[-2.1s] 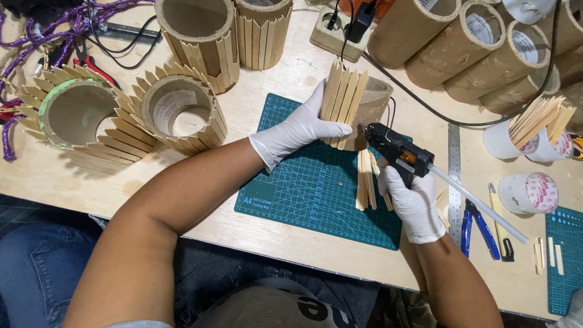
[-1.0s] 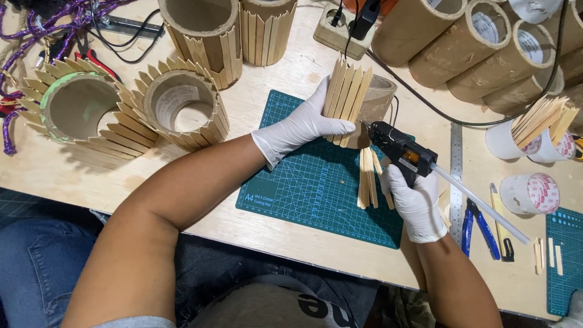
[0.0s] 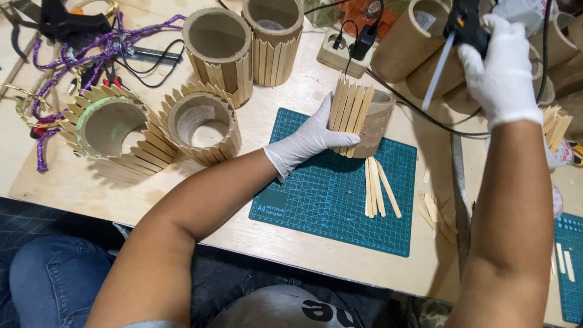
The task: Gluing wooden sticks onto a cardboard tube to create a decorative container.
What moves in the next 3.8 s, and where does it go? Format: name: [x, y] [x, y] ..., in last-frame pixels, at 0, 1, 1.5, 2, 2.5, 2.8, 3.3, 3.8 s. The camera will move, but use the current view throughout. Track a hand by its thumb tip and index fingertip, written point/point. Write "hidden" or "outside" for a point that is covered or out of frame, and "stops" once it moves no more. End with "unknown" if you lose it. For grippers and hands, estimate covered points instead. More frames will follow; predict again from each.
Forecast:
wooden craft stick: [389, 189] [398, 187] [390, 114] [379, 119] [372, 121] [371, 123] stops
right hand: [467, 49]/[480, 25] [380, 176]/[378, 167] [393, 91]/[404, 77] [381, 97]/[390, 79] [366, 104]/[381, 81] stops

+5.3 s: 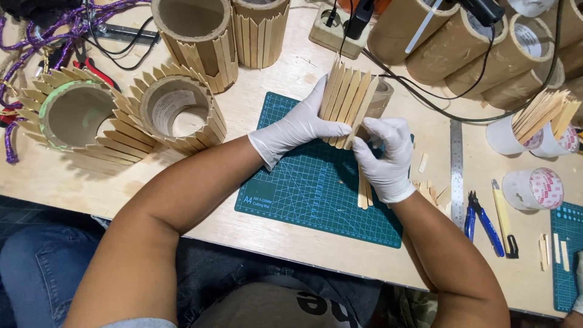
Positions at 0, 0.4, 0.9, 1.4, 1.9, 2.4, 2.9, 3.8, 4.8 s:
left hand: [352, 133]/[341, 73] [352, 136]/[342, 73] [350, 136]/[342, 73] [350, 135]/[342, 74] [352, 135]/[343, 74] [351, 134]/[341, 75] [351, 133]/[339, 73] [352, 131]/[338, 71] [349, 127]/[334, 64]
right hand: [356, 137]/[366, 121] [351, 138]/[362, 119] [351, 138]/[362, 118] [351, 137]/[362, 117] [350, 137]/[362, 117] [346, 141]/[363, 114] [344, 143]/[365, 109] [343, 145]/[363, 110] [343, 149]/[376, 113]

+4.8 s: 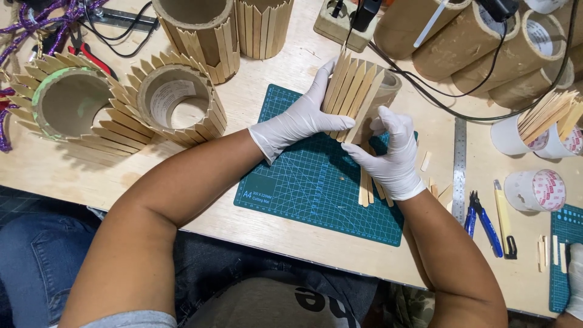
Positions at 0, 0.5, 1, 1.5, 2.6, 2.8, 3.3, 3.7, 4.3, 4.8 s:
black hot glue gun: [496, 6] [496, 6] outside [457, 121] [414, 143] stops
right hand: [347, 145]/[383, 109] [450, 74]/[444, 48] [494, 5]/outside [431, 130]/[426, 120] [390, 154]/[383, 147] stops

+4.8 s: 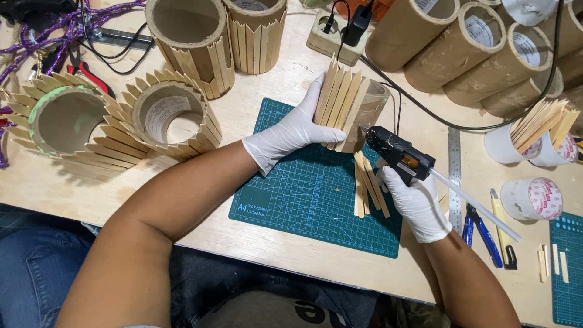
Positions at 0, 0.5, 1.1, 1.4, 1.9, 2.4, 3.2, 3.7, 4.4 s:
black hot glue gun: [401, 154] [400, 154] [398, 154] [391, 161] [461, 1] outside stops
wooden craft stick: hidden hidden hidden hidden [367, 185] [367, 185] [413, 135] [364, 116] [362, 117]
right hand: [383, 163]/[377, 161] [383, 162]/[376, 162] [381, 164]/[377, 163] [388, 173]/[395, 161] [461, 27]/outside [378, 146]/[379, 134] [399, 135]/[412, 80] [363, 103]/[382, 70] [362, 100]/[383, 67]

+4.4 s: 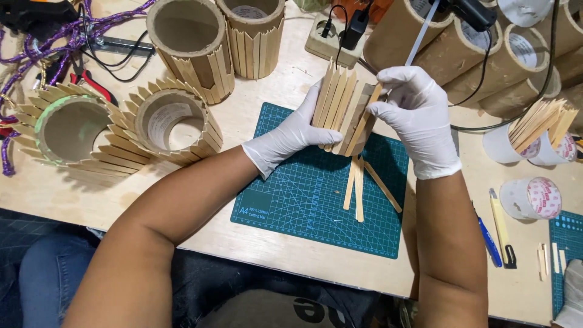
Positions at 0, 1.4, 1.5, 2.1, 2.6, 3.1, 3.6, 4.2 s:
wooden craft stick: [363, 119] [379, 145] [367, 128] [369, 123] [363, 119] stops
right hand: [363, 103]/[383, 70] [390, 118]/[393, 104] [388, 113]/[390, 92] [388, 101]/[390, 82] [373, 92]/[380, 73] [366, 92]/[371, 75] [371, 93]/[374, 73] [373, 94]/[372, 79]

